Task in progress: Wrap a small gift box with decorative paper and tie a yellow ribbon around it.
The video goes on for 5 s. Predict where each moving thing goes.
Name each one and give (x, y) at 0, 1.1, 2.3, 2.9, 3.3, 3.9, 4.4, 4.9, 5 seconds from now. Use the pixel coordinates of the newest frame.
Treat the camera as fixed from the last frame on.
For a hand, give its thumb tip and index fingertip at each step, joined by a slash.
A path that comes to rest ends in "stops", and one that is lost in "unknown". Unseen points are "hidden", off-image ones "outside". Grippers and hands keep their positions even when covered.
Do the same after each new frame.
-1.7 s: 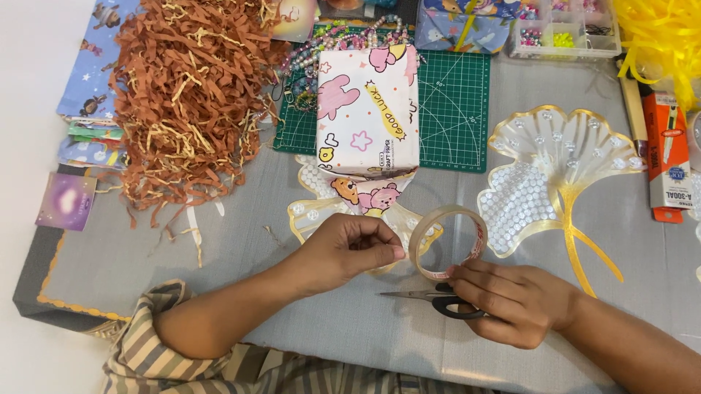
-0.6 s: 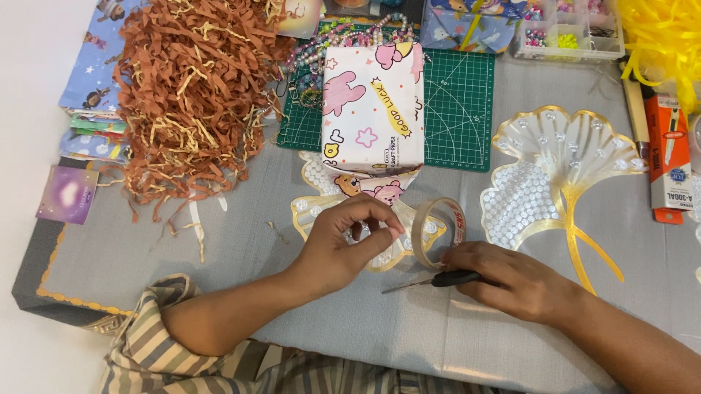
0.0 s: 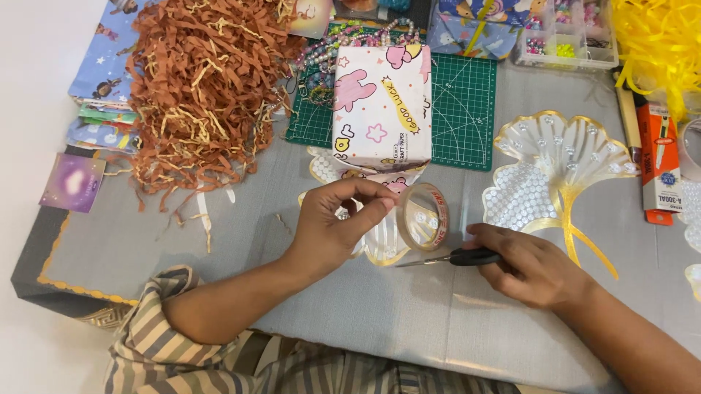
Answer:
roll of clear tape: (423, 217) (414, 223) (414, 228) (413, 230) (407, 227) (549, 111) (570, 115) stops
black-handled scissors: (452, 258) (480, 264) (461, 225) (459, 227) (423, 271) (537, 152) (552, 126) (541, 128) (537, 129)
small piece of clear tape: hidden hidden hidden hidden (382, 189) (389, 180) (384, 183) (388, 191) (399, 196)
left hand: (390, 201)/(392, 199) (385, 202)/(390, 198) (394, 218)/(400, 213) (394, 218)/(401, 215) (373, 187)/(373, 188) (377, 186)/(376, 175) (380, 177)/(368, 176) (391, 187)/(354, 180) (393, 185)/(360, 183)
right hand: (485, 260)/(478, 232) (501, 287)/(515, 251) (484, 256)/(508, 233) (486, 250)/(507, 234) (438, 284)/(432, 247) (548, 151)/(569, 129) (563, 146)/(575, 117) (501, 146)/(502, 143) (441, 182)/(441, 176)

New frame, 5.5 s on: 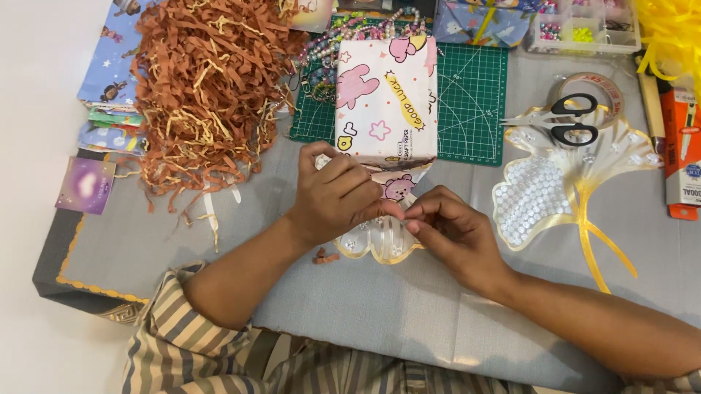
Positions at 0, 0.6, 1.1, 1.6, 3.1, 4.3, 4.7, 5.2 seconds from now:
gift box in white cartoon paper: (387, 103) (387, 104) (386, 105) (387, 106) (404, 126) stops
small piece of clear tape: (403, 219) (416, 201) (395, 198) hidden hidden hidden hidden hidden
left hand: (406, 204)/(374, 197) (390, 207)/(383, 201) (383, 212)/(385, 200) (392, 203)/(387, 203) (399, 180)/(387, 187) (407, 187)/(404, 169) (403, 187)/(403, 171) (402, 183)/(404, 169)
right hand: (410, 224)/(405, 218) (430, 200)/(428, 198) (424, 213)/(419, 205) (417, 221)/(423, 203) (419, 193)/(445, 173) (414, 185)/(435, 160) (414, 185)/(442, 159) (421, 195)/(429, 192)

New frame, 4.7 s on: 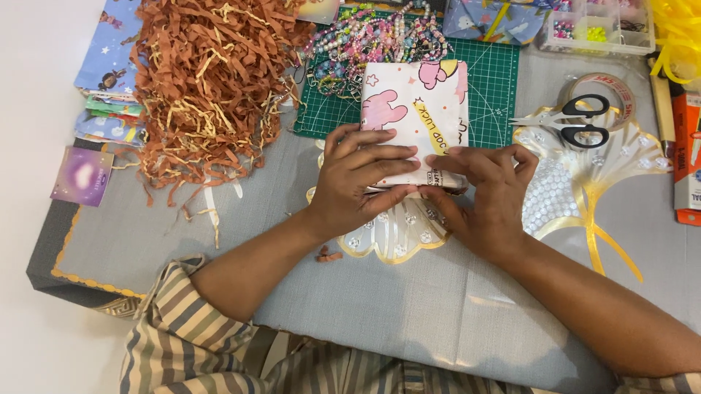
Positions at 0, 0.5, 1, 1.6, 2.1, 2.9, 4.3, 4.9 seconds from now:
gift box in white cartoon paper: (414, 125) (414, 119) (414, 120) (413, 122) (415, 120) (415, 119) (446, 108) (413, 131)
left hand: (415, 186)/(416, 169) (414, 181)/(417, 167) (414, 181)/(418, 165) (415, 181)/(417, 166) (415, 181)/(418, 168) (419, 184)/(423, 167) (400, 205)/(411, 181) (366, 136)/(361, 116)
right hand: (426, 184)/(457, 158) (434, 194)/(441, 191) (433, 186)/(435, 185) (431, 183)/(443, 191) (436, 177)/(448, 192) (427, 179)/(459, 166) (455, 196)/(507, 125) (448, 223)/(466, 167)

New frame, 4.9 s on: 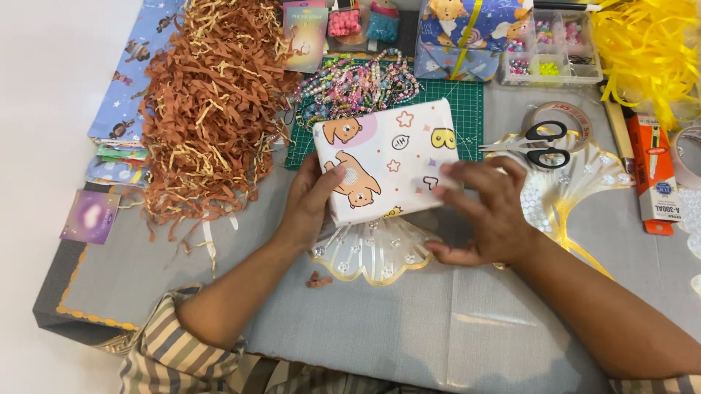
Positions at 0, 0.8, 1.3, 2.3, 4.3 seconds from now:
gift box in white cartoon paper: (388, 161) (421, 207) (364, 138) (395, 156) (406, 126)
left hand: (345, 167)/(342, 150) (316, 160)/(359, 155) (336, 165)/(286, 125) (350, 174)/(337, 140) (355, 174)/(339, 135)
right hand: (425, 242)/(435, 190) (470, 196)/(459, 125) (461, 189)/(448, 134) (443, 182)/(457, 131) unknown

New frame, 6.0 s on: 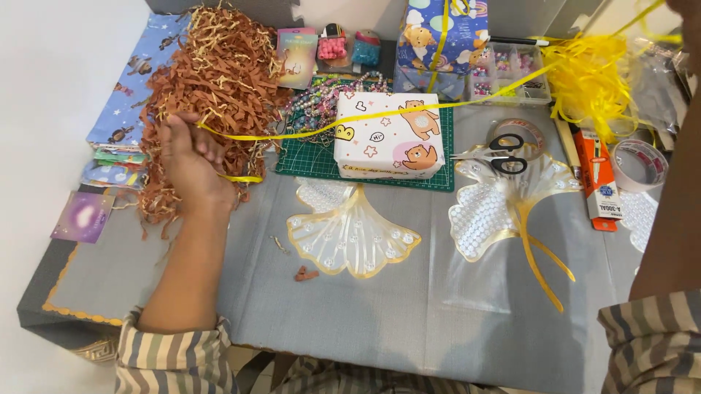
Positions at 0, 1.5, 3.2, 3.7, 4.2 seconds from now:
length of yellow ribbon: (427, 107) (421, 244) (473, 214) (482, 206) (444, 204)
left hand: (175, 117)/(196, 122) (210, 115)/(231, 129) (299, 195)/(303, 204) (311, 208)/(312, 209) (297, 205)/(295, 212)
right hand: outside/(668, 5) (560, 256)/(517, 205) (580, 217)/(570, 180) (396, 210)/(390, 196) (417, 197)/(423, 189)

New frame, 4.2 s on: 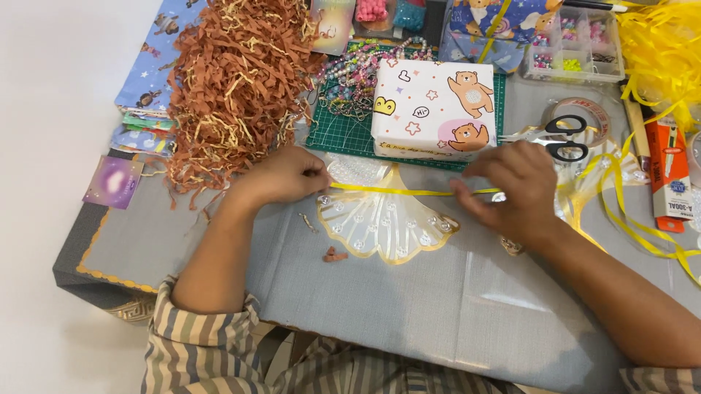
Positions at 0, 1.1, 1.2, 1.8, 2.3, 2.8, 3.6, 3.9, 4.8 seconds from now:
gift box in white cartoon paper: (434, 109) (399, 185) stops
length of yellow ribbon: (482, 192) (536, 188) (537, 187) (496, 190) (482, 188) (484, 192) (464, 209) (431, 211) (421, 242)
left hand: (324, 183)/(322, 190) (329, 185)/(315, 194) (326, 185)/(310, 193) (321, 168)/(335, 182) (326, 169)/(338, 168) (326, 144)/(333, 145) (368, 162)/(374, 159) (369, 154)/(375, 151) (288, 115)/(300, 111)
right hand: (455, 183)/(462, 174) (426, 237)/(438, 157) (427, 238)/(440, 153) (497, 217)/(492, 178) (499, 190)/(497, 194) (493, 204)/(488, 198) (447, 178)/(431, 173) (387, 164)/(382, 161) (379, 181)/(382, 178)

